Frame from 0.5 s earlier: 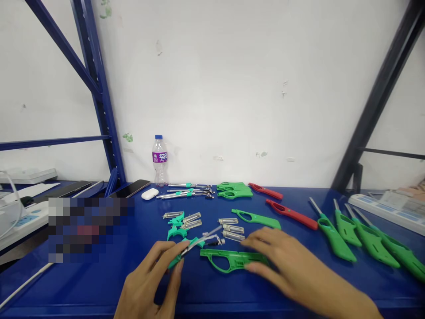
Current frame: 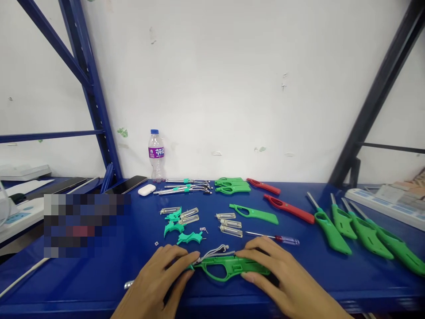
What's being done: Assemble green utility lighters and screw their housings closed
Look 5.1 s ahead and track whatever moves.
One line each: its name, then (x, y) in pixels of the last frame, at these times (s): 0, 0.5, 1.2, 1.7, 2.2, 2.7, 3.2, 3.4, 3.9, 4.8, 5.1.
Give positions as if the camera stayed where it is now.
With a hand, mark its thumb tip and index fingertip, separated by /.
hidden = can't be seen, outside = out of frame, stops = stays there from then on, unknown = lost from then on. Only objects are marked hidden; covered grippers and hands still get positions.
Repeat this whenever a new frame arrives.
green housing half, open inner side: (234, 267) (232, 267) (234, 266) (233, 268) (235, 267) (236, 267) (236, 268) (235, 267) (238, 272) (243, 274) (242, 274)
teal plastic trigger: (190, 237) (190, 237) (190, 237) (190, 237) (190, 237) (190, 237) (193, 237) (198, 231) (227, 272) stops
left hand: (187, 267)/(199, 252) (182, 266)/(198, 254) (188, 264)/(204, 256) (187, 263)/(203, 265) (185, 263)/(209, 260) (190, 264)/(206, 252) (197, 232)/(200, 233) (196, 226)/(198, 231) (200, 274)/(226, 263) (213, 268)/(221, 275) (203, 274)/(218, 277)
right hand: (244, 273)/(232, 258) (245, 272)/(231, 256) (247, 272)/(231, 256) (248, 268)/(232, 256) (246, 279)/(239, 276) (248, 269)/(236, 271) (246, 270)/(239, 272) (245, 270)/(238, 270) (245, 268)/(240, 274) (243, 274)/(245, 276) (244, 271)/(248, 280)

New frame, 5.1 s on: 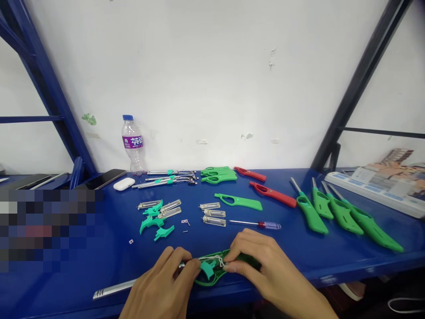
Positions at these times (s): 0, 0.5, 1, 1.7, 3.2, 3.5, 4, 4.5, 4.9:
left hand: (180, 272)/(197, 272) (187, 270)/(203, 266) (175, 272)/(205, 255) (178, 266)/(205, 254) (179, 264)/(206, 254) (200, 270)/(210, 257) (201, 268)/(210, 260) (200, 270)/(210, 255) (199, 270)/(208, 256)

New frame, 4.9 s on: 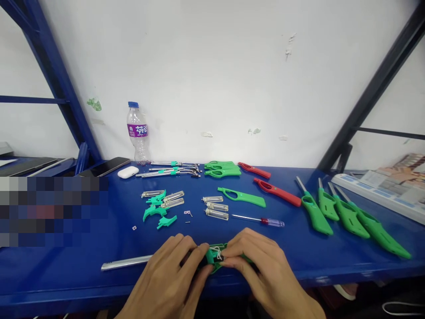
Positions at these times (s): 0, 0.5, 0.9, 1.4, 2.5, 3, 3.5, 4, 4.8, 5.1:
left hand: (201, 260)/(210, 247) (203, 259)/(214, 250) (202, 258)/(216, 245) (192, 261)/(215, 244) (169, 253)/(186, 258) (166, 255)/(189, 253) (168, 252)/(185, 250) (166, 265)/(176, 263) (165, 222)/(177, 222) (183, 204)/(186, 211)
right hand: (225, 257)/(222, 262) (224, 254)/(222, 255) (226, 255)/(224, 261) (225, 260)/(223, 260) (222, 257)/(210, 250) (222, 255)/(207, 241) (221, 257)/(211, 249) (222, 257)/(211, 253) (231, 229)/(225, 230) (224, 214)/(218, 211)

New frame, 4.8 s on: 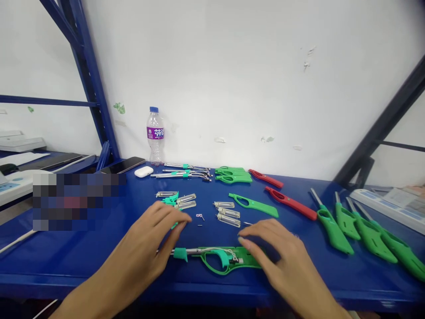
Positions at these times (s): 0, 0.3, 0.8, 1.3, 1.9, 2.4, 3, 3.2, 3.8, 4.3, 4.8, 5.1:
clear fuel tank: (228, 220) (228, 220) (230, 222) (231, 214) (233, 217) (233, 217) (234, 219) (232, 220) (229, 225) (235, 217) (262, 233) (252, 249)
small metal valve lever: (199, 215) (199, 215) (201, 214) (200, 214) (204, 212) (218, 209) (221, 216) (220, 218) (216, 225) (223, 216) (259, 229) (250, 247)
left hand: (183, 222)/(193, 223) (197, 206)/(198, 213) (203, 218)/(197, 217) (197, 215)/(196, 214) (204, 210)/(207, 219) (216, 209)/(218, 213) (222, 218)/(223, 218) (225, 220)/(221, 216) (222, 227)/(198, 219) (225, 217)/(210, 216) (205, 238)/(211, 233) (196, 246)/(204, 246)
right hand: (245, 235)/(239, 236) (237, 221)/(230, 217) (236, 221)/(234, 225) (238, 217)/(235, 215) (238, 218)/(233, 217) (238, 221)/(233, 217) (238, 221)/(232, 217) (240, 222)/(231, 219) (250, 224)/(227, 222) (250, 223)/(229, 212) (247, 239)/(254, 247) (245, 250)/(235, 256)

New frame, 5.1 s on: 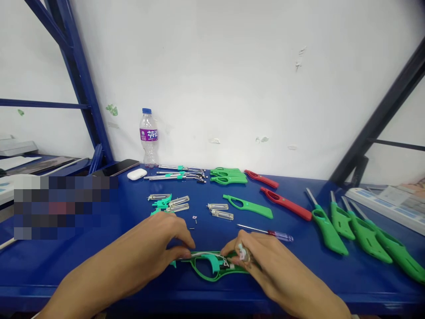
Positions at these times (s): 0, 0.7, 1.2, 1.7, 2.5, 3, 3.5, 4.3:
clear fuel tank: (243, 253) (237, 257) (243, 242) (239, 242) stops
small metal valve lever: (241, 251) (235, 255) (241, 240) (230, 241) (229, 244) (229, 240) (227, 242) (226, 242)
left hand: (186, 251)/(195, 251) (191, 255)/(200, 261) (211, 244)/(215, 253) (216, 240)/(218, 250) (217, 242)/(222, 253) (217, 240)/(220, 252) (216, 241)/(218, 251) (216, 240)/(219, 254)
right hand: (237, 254)/(226, 261) (240, 249)/(220, 253) (232, 241)/(235, 250) (235, 235)/(239, 253) (233, 237)/(238, 255) (233, 238)/(234, 250) (232, 238)/(233, 250) (231, 243)/(230, 252)

